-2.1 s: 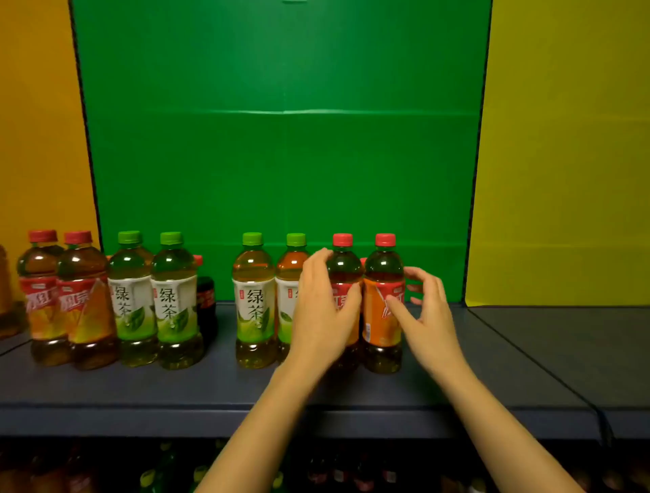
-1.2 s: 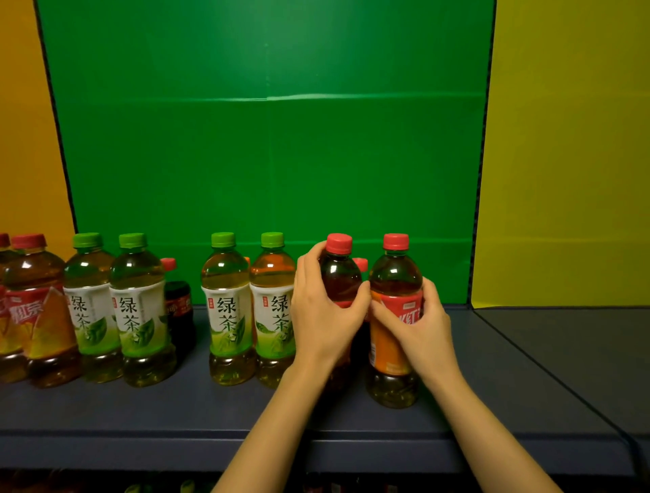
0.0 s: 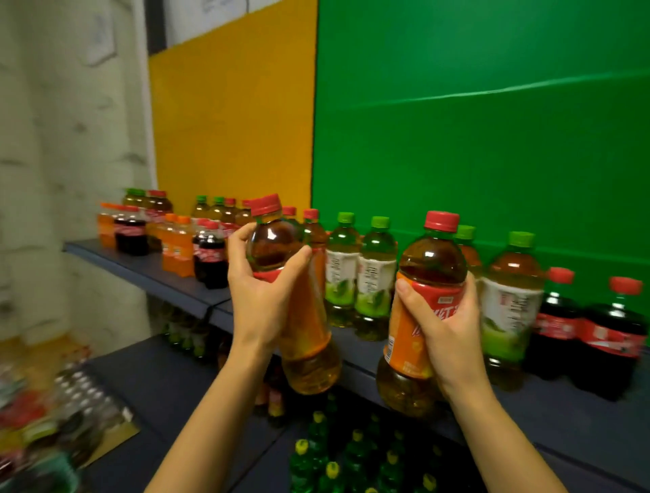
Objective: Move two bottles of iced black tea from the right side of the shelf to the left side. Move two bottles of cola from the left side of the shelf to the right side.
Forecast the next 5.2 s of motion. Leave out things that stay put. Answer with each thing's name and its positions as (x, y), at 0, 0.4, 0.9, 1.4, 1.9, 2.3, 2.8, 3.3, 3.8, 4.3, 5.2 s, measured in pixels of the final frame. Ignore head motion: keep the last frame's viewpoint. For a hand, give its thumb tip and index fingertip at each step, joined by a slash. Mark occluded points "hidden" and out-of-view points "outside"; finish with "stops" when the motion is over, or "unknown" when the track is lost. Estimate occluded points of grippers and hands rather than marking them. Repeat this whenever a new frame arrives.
iced black tea bottle: (291, 295) (98, 306) (78, 278) (157, 236) (192, 235) (226, 249) (240, 249) stops
iced black tea bottle: (425, 313) (226, 297) (185, 268) (237, 235) (253, 239) (260, 229) stops
left hand: (309, 251)/(273, 222) (106, 260)/(93, 235) (79, 241)/(73, 223) (161, 211)/(156, 195) (191, 214)/(191, 197) (228, 229)/(222, 210) (239, 224)/(233, 205) (185, 224)/(188, 212) (209, 232)/(205, 209) (197, 235)/(194, 215) (176, 245)/(187, 240)
right hand: (398, 292)/(423, 258) (194, 276)/(242, 247) (159, 247)/(201, 232) (219, 219)/(249, 209) (236, 227)/(267, 219) (259, 227)/(271, 223) (231, 230)/(238, 225) (200, 230)/(214, 216) (196, 245)/(210, 220) (190, 247)/(201, 220) (177, 245)/(203, 242)

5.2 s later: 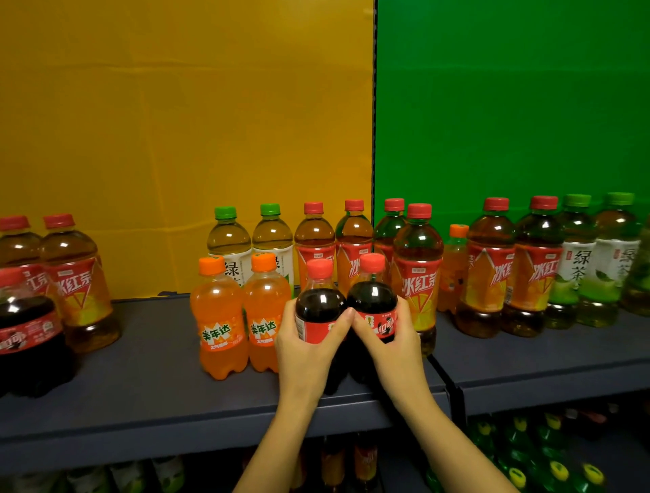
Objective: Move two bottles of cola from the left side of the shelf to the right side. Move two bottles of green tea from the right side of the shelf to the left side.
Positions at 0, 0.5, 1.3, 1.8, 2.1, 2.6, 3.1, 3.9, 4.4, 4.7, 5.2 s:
small cola bottle: (321, 325) (408, 308) outside outside outside outside outside outside outside outside hidden
small cola bottle: (373, 318) (499, 319) outside outside outside outside outside outside outside outside hidden
left hand: (354, 315)/(333, 299) (445, 290)/(423, 267) outside outside outside outside outside outside/(644, 255) outside outside outside
right hand: (349, 316)/(362, 292) (491, 304)/(484, 285) outside outside outside outside outside outside outside outside outside

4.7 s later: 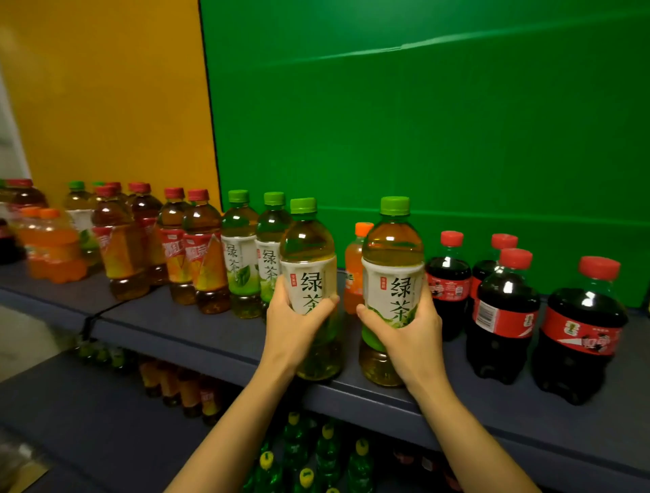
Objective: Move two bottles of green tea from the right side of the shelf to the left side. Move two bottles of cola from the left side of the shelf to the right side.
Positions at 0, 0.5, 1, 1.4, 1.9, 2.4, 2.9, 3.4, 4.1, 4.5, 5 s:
green tea bottle: (310, 289) (44, 311) outside outside outside outside (7, 226) (13, 221) stops
green tea bottle: (391, 291) (182, 299) outside outside outside (18, 222) (45, 224) stops
left hand: (337, 297)/(316, 273) (82, 304)/(64, 290) outside outside outside outside (8, 229)/(13, 219) (7, 231)/(11, 211) outside outside outside
right hand: (354, 310)/(387, 275) (115, 315)/(180, 277) outside outside outside outside/(26, 216) (34, 228)/(54, 217) (32, 218)/(61, 211) outside outside outside

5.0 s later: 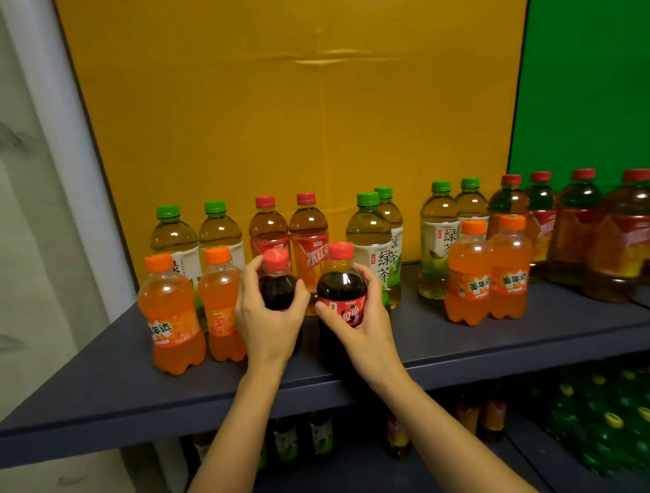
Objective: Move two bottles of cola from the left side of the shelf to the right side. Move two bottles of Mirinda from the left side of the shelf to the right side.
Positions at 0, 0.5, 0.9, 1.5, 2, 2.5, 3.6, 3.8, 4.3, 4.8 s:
small cola bottle: (278, 303) (389, 301) outside outside outside outside outside stops
small cola bottle: (341, 305) (526, 313) outside outside outside outside outside stops
left hand: (304, 278)/(274, 254) (407, 245)/(404, 241) outside outside outside outside outside outside outside outside
right hand: (315, 307)/(344, 264) (505, 301)/(541, 262) outside outside outside outside outside outside outside outside

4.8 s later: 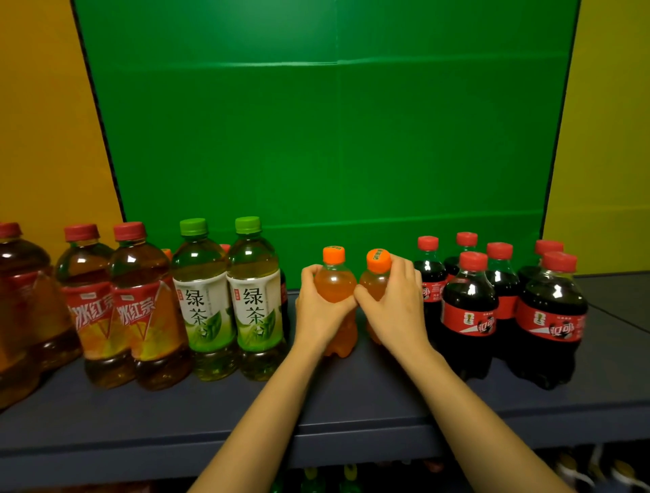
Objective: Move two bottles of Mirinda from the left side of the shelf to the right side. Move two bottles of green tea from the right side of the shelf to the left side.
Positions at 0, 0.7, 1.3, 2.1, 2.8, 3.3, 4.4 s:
orange Mirinda bottle: (334, 302) (228, 354) (11, 374) (31, 347) stops
orange Mirinda bottle: (378, 297) (313, 342) (127, 358) (112, 357) (277, 329) (257, 335) (257, 335)
green tea bottle: (202, 299) (202, 299) (202, 299) (202, 299) (202, 299) (202, 299) (188, 311)
green tea bottle: (256, 298) (256, 298) (256, 298) (256, 298) (256, 298) (256, 298) (238, 325)
left hand: (362, 295)/(331, 266) (268, 340)/(216, 303) (48, 353)/outside (58, 330)/(4, 292) (109, 286)/(109, 255) (211, 247)/(173, 197) (181, 284)/(164, 267)
right hand: (360, 285)/(378, 258) (282, 316)/(298, 296) (95, 321)/(124, 290) (96, 366)/(154, 297) (272, 329)/(318, 282) (231, 269)/(261, 228) (186, 308)/(249, 252)

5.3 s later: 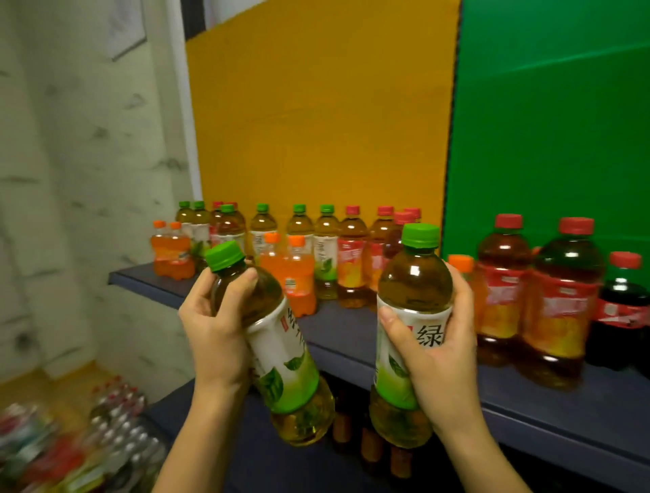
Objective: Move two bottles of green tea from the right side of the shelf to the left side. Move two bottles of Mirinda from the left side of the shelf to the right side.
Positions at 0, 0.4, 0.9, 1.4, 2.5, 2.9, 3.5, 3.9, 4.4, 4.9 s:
green tea bottle: (272, 344) (80, 330) (103, 267) (153, 244) (199, 244) stops
green tea bottle: (411, 335) (222, 311) (189, 267) (199, 249) (205, 244) stops
orange Mirinda bottle: (161, 248) (161, 248) (161, 248) (161, 248) (161, 248) (161, 248) (155, 248) (139, 250) (124, 253) (170, 302)
orange Mirinda bottle: (179, 251) (179, 251) (179, 251) (179, 251) (179, 251) (179, 251) (178, 249) (164, 253) (155, 271) (201, 351)
left hand: (261, 273)/(257, 274) (56, 272)/(65, 266) (93, 226)/(97, 223) (150, 211)/(153, 209) (173, 221)/(177, 204) (167, 241)/(160, 228) (163, 249)/(160, 237) (148, 249)/(144, 241) (129, 250)/(137, 242) (162, 307)/(188, 288)
right hand: (383, 317)/(428, 257) (179, 292)/(233, 249) (159, 253)/(194, 226) (174, 238)/(204, 216) (188, 235)/(198, 218) (150, 248)/(157, 227) (159, 253)/(188, 238) (143, 253)/(167, 250) (135, 267)/(154, 260) (174, 331)/(203, 327)

